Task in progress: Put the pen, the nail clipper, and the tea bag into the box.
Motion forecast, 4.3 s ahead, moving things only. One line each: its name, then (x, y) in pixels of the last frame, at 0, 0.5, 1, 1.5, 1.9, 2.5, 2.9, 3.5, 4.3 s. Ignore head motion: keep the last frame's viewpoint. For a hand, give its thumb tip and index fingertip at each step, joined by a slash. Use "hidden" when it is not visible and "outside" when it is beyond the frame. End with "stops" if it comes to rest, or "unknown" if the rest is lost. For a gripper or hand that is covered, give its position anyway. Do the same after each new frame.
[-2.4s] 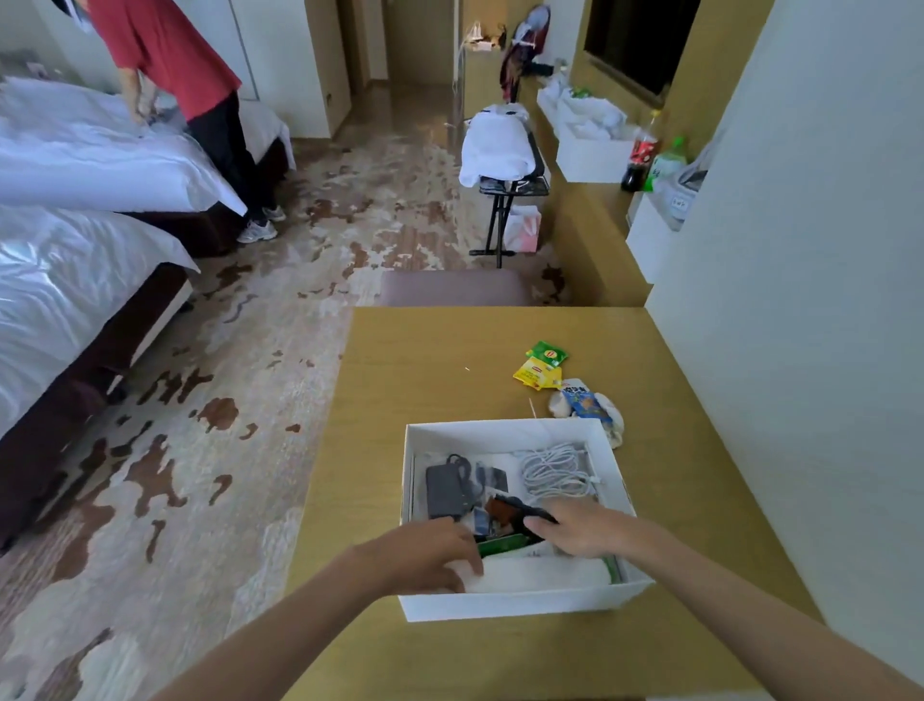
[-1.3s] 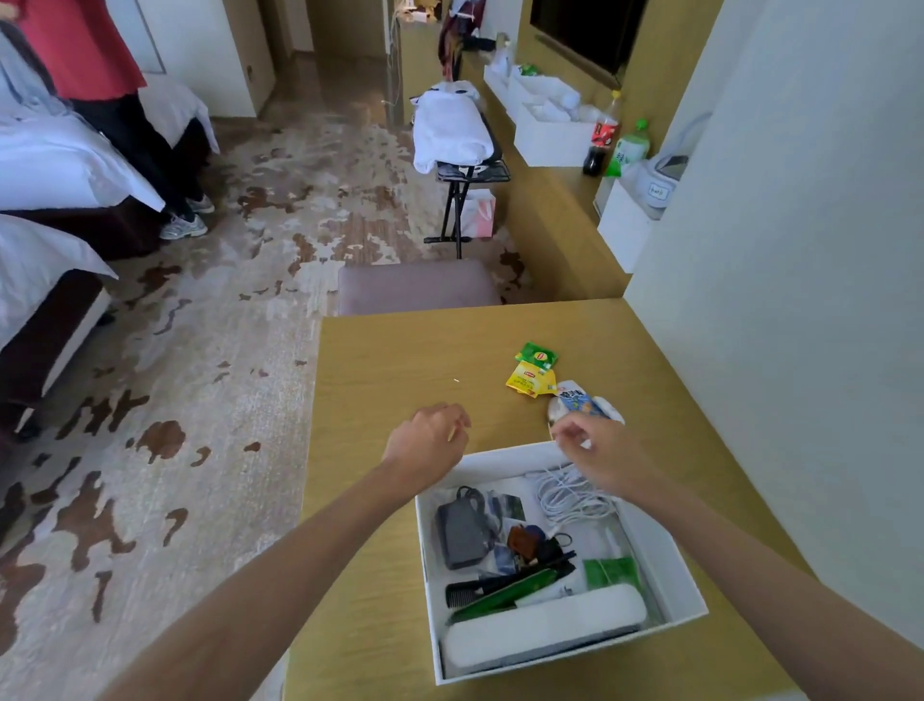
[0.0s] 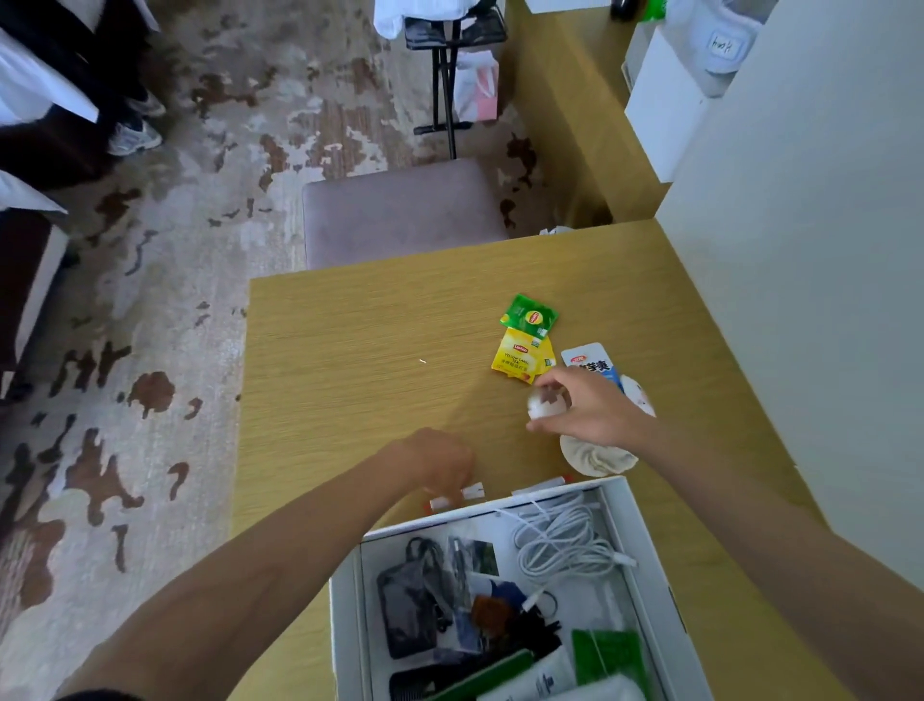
white earbud case: (546, 405) (544, 421) (516, 584) (491, 567) stops
small white tube: (459, 497) (429, 477) (403, 480) (421, 596) (443, 615) (531, 605) (582, 599) stops
red, white and blue glue tube: (539, 487) hidden hidden hidden hidden hidden hidden (530, 489) (566, 386)
left hand: (452, 495)/(435, 492) (418, 487)/(413, 483) (402, 515)/(387, 504) (426, 643)/(416, 632) (453, 662)/(443, 645) (605, 602)/(610, 583) (510, 507)/(532, 497) (456, 390)/(465, 396) (525, 357)/(487, 332)
right hand: (525, 426)/(533, 387) (504, 440)/(522, 405) (501, 609)/(482, 563) (487, 578)/(470, 550) (508, 555)/(481, 532) (657, 528)/(632, 512) (648, 462)/(627, 462) (534, 486)/(525, 463) (561, 394)/(579, 398)

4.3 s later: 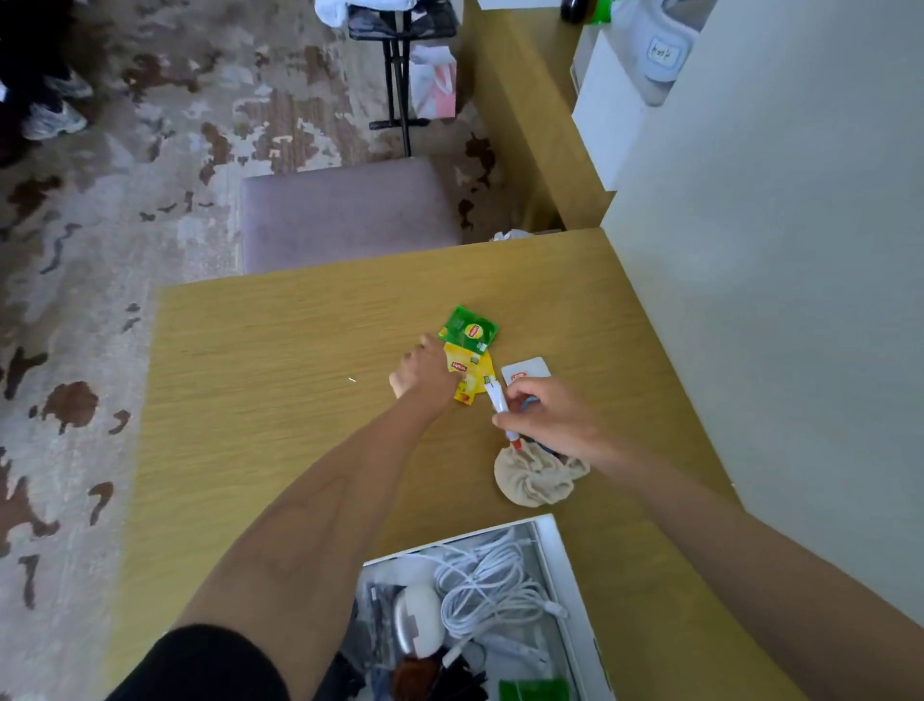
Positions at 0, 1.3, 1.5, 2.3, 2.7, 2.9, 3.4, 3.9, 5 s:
red, white and blue glue tube: (501, 409) (556, 542) (566, 548) (478, 657) (505, 681) stops
yellow Lipton tea bag: (462, 373) (536, 692) outside (524, 699) stops
cream ruffled cloth cover: (531, 473) (531, 473) (531, 473) (531, 473) (531, 473) (531, 473) (531, 473) (531, 473) (436, 432)
cream ruffled cloth cover: (576, 417) (576, 417) (576, 417) (576, 417) (576, 417) (576, 417) (576, 417) (581, 427) (561, 448)
left hand: (463, 375)/(424, 347) (521, 671)/(523, 656) (516, 691)/(515, 674) outside (331, 596)/(352, 581) (369, 503)/(387, 493) (427, 407)/(428, 388) (506, 449)/(518, 426) (393, 428)/(400, 434)
right hand: (495, 419)/(513, 424) (563, 590)/(574, 616) (569, 597)/(581, 600) (509, 672)/(521, 687) (530, 499)/(523, 510) (552, 432)/(545, 445) (543, 405)/(557, 397) (588, 419)/(579, 408) (595, 439)/(588, 456)

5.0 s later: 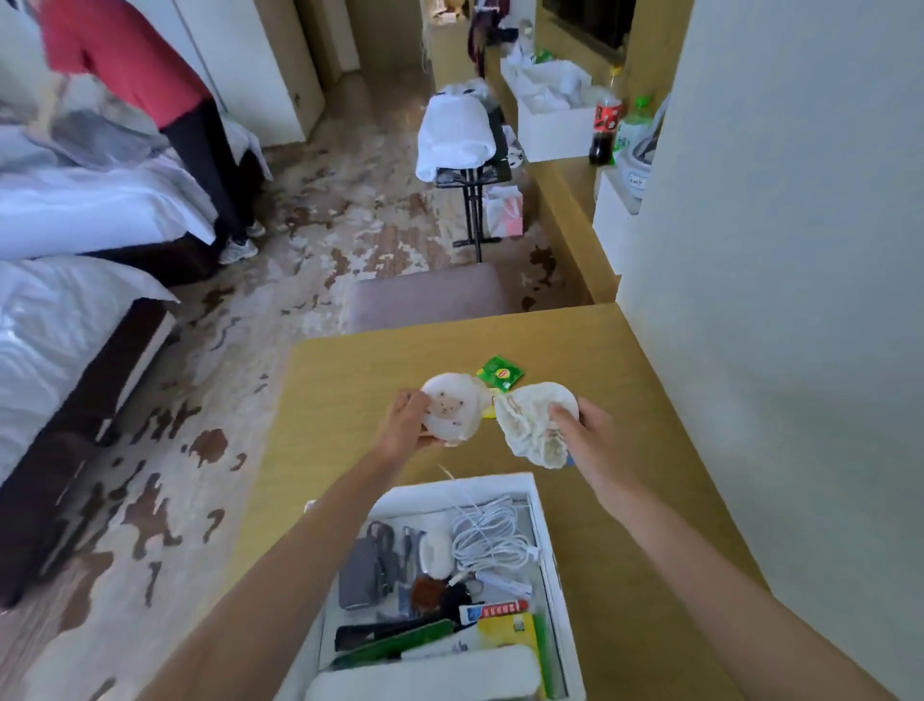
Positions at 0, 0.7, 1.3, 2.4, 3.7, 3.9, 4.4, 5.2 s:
yellow Lipton tea bag: (488, 408) (488, 408) (488, 408) (488, 408) (488, 408) (488, 408) (493, 410) (369, 434)
blue and white snack packet: (548, 425) (548, 425) (548, 425) (548, 425) (548, 425) (545, 420) (552, 404) (434, 495)
cream ruffled cloth cover: (453, 406) (254, 584) (245, 559) (341, 549) (353, 549) stops
cream ruffled cloth cover: (537, 422) (393, 541) (354, 547) hidden (392, 536) stops
left hand: (425, 397)/(429, 401) (241, 568)/(247, 559) (227, 547)/(241, 535) (299, 584)/(319, 553) (455, 418)/(460, 411) (477, 416)/(473, 391) (496, 422)/(480, 390) (347, 436)/(351, 450)
right hand: (553, 408)/(546, 417) (382, 524)/(378, 526) (338, 565)/(339, 540) (341, 535)/(360, 531) (549, 429)/(549, 425) (539, 432)/(566, 427) (544, 427)/(572, 398) (444, 540)/(435, 479)

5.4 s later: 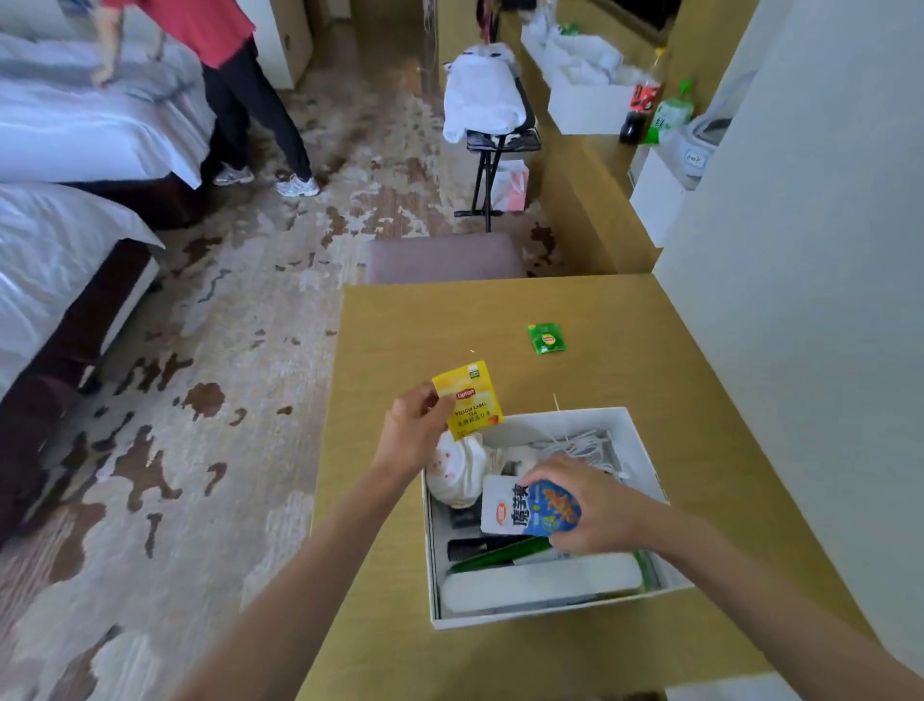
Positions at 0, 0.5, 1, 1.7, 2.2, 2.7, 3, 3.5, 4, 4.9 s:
yellow Lipton tea bag: (468, 399) (479, 465) (610, 502) (624, 531) (641, 544) (640, 518) stops
green Lipton tea bag: (547, 338) (547, 338) (547, 338) (547, 338) (547, 338) (547, 338) (547, 338) (546, 341) (540, 350) (587, 374)
blue and white snack packet: (531, 507) (497, 561) (534, 560) (520, 557) (593, 551) (573, 515) stops
left hand: (448, 400)/(446, 417) (460, 456)/(459, 469) (579, 493)/(579, 493) (571, 580)/(570, 548) (577, 569)/(573, 540) (527, 433)/(533, 431) (519, 373)/(526, 373) (510, 345)/(516, 348) (501, 359)/(509, 362) (507, 416)/(505, 414)
right hand: (555, 540)/(522, 486) (512, 552)/(498, 524) (597, 484)/(587, 470) (606, 512)/(596, 500) (617, 510)/(614, 506) (605, 383)/(596, 367) (596, 361)/(590, 352) (557, 345)/(565, 346) (539, 343)/(544, 332) (590, 367)/(586, 353)

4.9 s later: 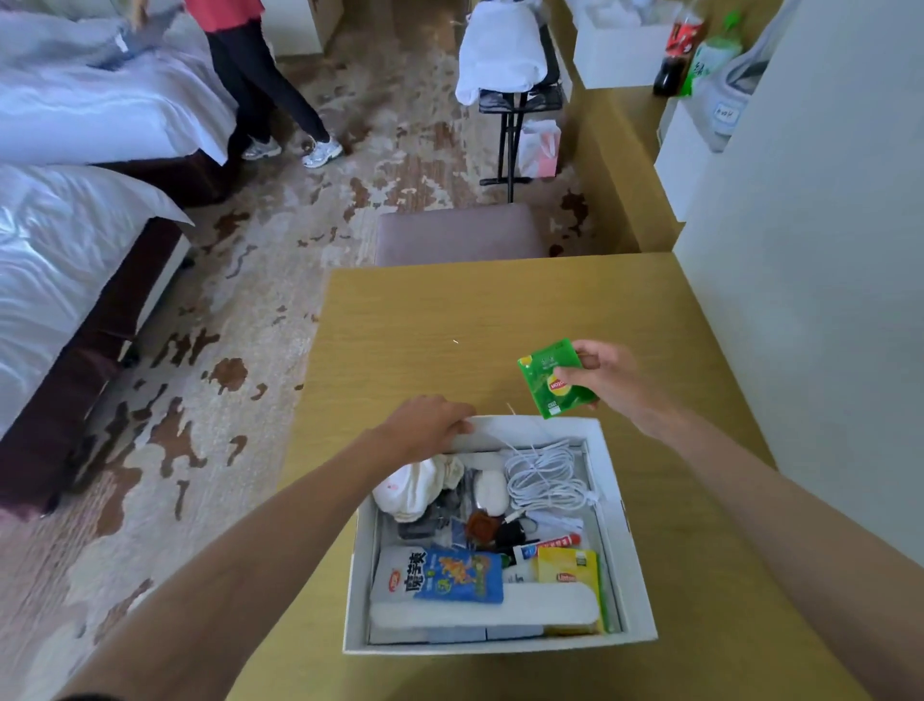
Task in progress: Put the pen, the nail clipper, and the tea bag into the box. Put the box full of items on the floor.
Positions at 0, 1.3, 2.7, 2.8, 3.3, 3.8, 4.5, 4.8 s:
white cardboard box: (494, 532) (494, 532) (494, 532) (494, 532) (485, 460) (360, 498) outside outside
green Lipton tea bag: (557, 379) (545, 477) (564, 510) stops
left hand: (464, 422)/(466, 418) (488, 520)/(500, 500) (395, 407)/(405, 383) (379, 424)/(371, 379) (367, 475)/(365, 463) (216, 586)/(221, 577) outside outside
right hand: (555, 373)/(551, 356) (552, 466)/(530, 448) (581, 401)/(580, 386) (592, 420)/(623, 390) (596, 470)/(603, 493) (471, 467)/(483, 488) (13, 558)/(20, 576) outside

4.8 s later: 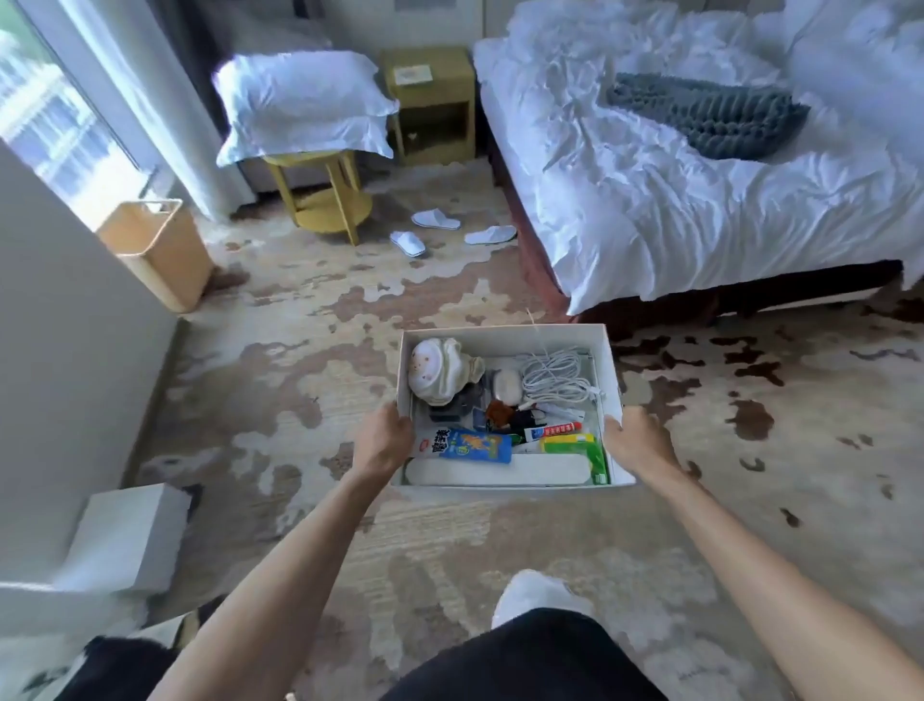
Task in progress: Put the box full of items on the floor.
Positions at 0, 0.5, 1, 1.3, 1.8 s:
white cardboard box: (508, 408) (328, 314) (156, 356) (71, 376) (26, 440)
left hand: (401, 421)/(403, 424) (249, 381)/(254, 390) (119, 450)/(127, 450) (42, 468)/(49, 467) (5, 514)/(14, 515)
right hand: (611, 421)/(620, 441) (405, 289)/(414, 301) (218, 305)/(229, 310) (136, 329)/(145, 330) (78, 392)/(93, 396)

